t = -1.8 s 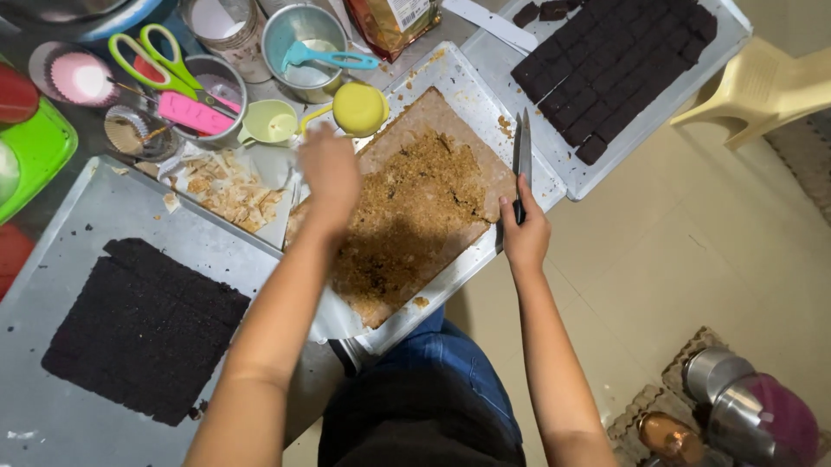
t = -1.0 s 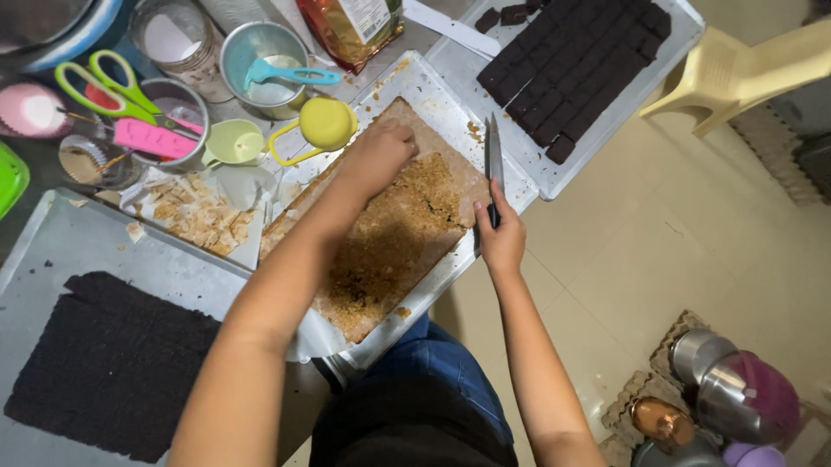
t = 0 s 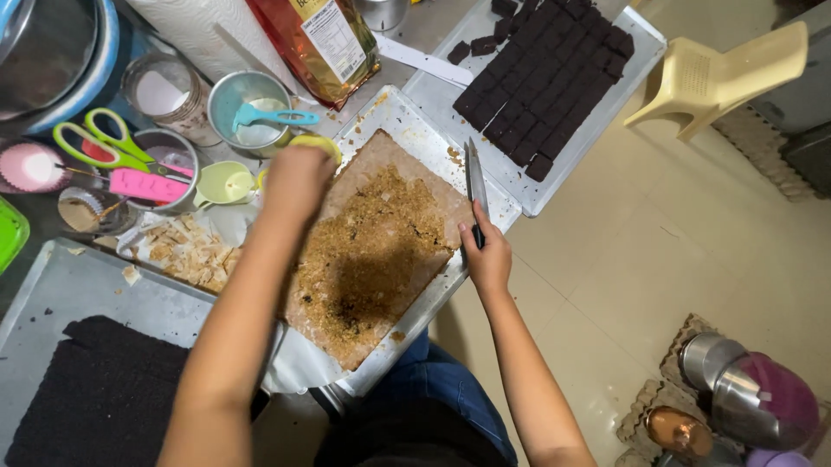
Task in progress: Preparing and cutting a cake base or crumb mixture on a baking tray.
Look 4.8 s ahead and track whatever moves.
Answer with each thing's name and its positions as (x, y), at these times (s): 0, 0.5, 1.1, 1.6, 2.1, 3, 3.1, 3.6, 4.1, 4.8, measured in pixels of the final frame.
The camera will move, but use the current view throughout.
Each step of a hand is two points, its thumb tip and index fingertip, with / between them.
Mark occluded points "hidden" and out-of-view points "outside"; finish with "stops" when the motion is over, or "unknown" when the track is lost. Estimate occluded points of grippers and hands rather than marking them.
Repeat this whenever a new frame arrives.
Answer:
black-handled kitchen knife: (475, 192) (473, 194) (476, 192) (477, 193) (477, 193) (476, 195) (477, 191) (478, 188) (477, 187) (439, 301)
left hand: (328, 166)/(321, 167) (356, 190)/(362, 184) (399, 174)/(397, 175) (404, 165)/(400, 166) (355, 124)/(350, 126) (287, 231)/(252, 214) (307, 219)/(275, 200) (420, 184)/(409, 181) (416, 181)/(417, 177) (402, 323)/(400, 294)
right hand: (461, 227)/(476, 201) (460, 227)/(475, 201) (462, 226)/(478, 200) (463, 227)/(478, 202) (463, 227)/(478, 201) (463, 228)/(478, 202) (464, 226)/(480, 200) (464, 225)/(481, 200) (464, 222)/(479, 196) (448, 333)/(447, 306)

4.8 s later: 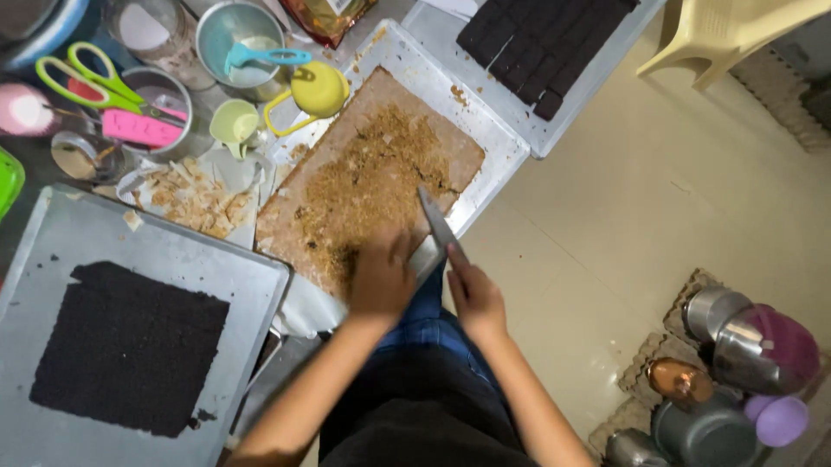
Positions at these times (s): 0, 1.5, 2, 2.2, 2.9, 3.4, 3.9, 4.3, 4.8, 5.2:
black-handled kitchen knife: (445, 239) (459, 244) (447, 237) (447, 233) (454, 238) (457, 224) (462, 224) (452, 216) (459, 241) (469, 226)
left hand: (407, 259)/(406, 229) (458, 144)/(471, 130) (453, 139)/(467, 128) (445, 126)/(461, 111) (427, 137)/(459, 129) (431, 136)/(457, 130) (428, 135)/(458, 130) (427, 137)/(458, 131) (428, 135)/(459, 130) (459, 151)/(460, 126)
right hand: (453, 271)/(453, 244) (443, 270)/(453, 244) (426, 266)/(445, 238) (423, 258)/(443, 233) (439, 265)/(452, 240) (443, 254)/(454, 229) (451, 253)/(457, 227) (444, 244)/(449, 219) (448, 270)/(457, 246) (450, 251)/(466, 228)

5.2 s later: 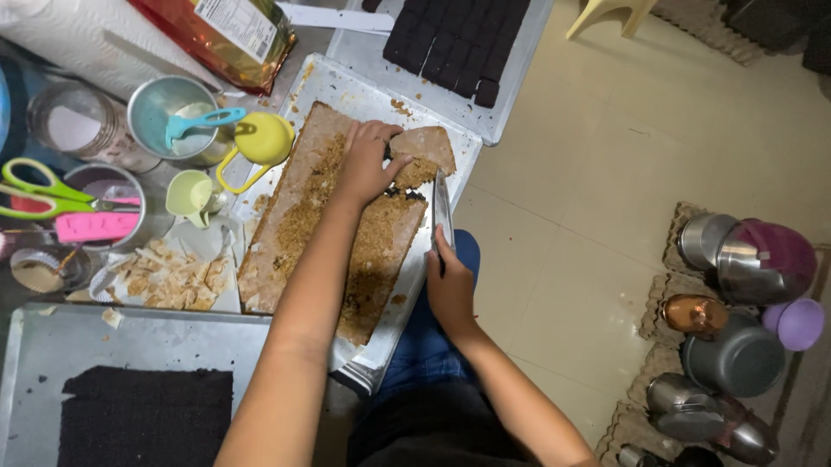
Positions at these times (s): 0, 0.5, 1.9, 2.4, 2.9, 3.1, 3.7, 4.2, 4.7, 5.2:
black-handled kitchen knife: (441, 223) (448, 232) (413, 238) (417, 235) (424, 234) (431, 230) (471, 212) (464, 151) (447, 143) (446, 142)
left hand: (408, 153)/(402, 128) (431, 133)/(428, 123) (429, 137)/(433, 143) (429, 137)/(430, 140) (424, 135)/(432, 143) (423, 136)/(430, 144) (421, 136)/(426, 124) (420, 184)/(420, 175) (405, 158)/(397, 151) (403, 174)/(408, 168)
right hand: (430, 253)/(439, 226) (441, 264)/(446, 237) (392, 270)/(408, 240) (397, 269)/(411, 240) (406, 265)/(418, 235) (419, 260)/(425, 232) (457, 245)/(466, 217) (445, 175)/(467, 153) (429, 171)/(448, 156) (430, 169)/(448, 154)

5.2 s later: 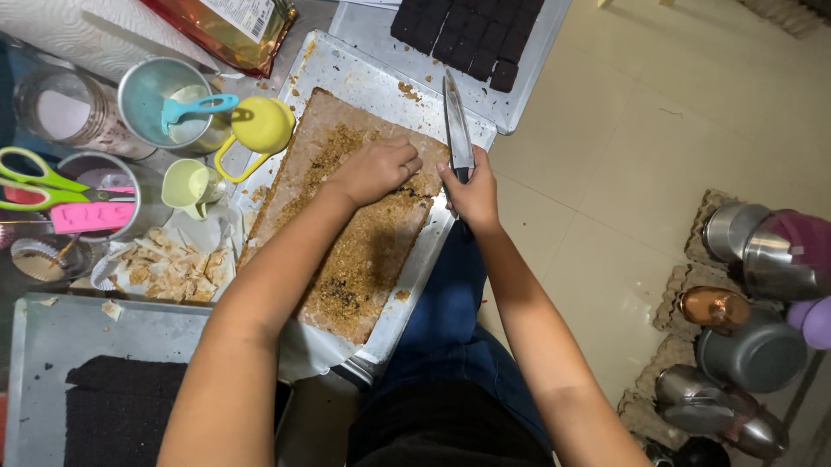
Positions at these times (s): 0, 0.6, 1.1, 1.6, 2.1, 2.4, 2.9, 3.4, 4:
left hand: (409, 171)/(415, 164) (407, 160)/(412, 139) (356, 97)/(355, 100) (383, 146)/(387, 141) (405, 164)/(400, 158) (388, 172)/(380, 170) (148, 240)/(136, 236) (225, 233)/(225, 223) (309, 196)/(307, 194)

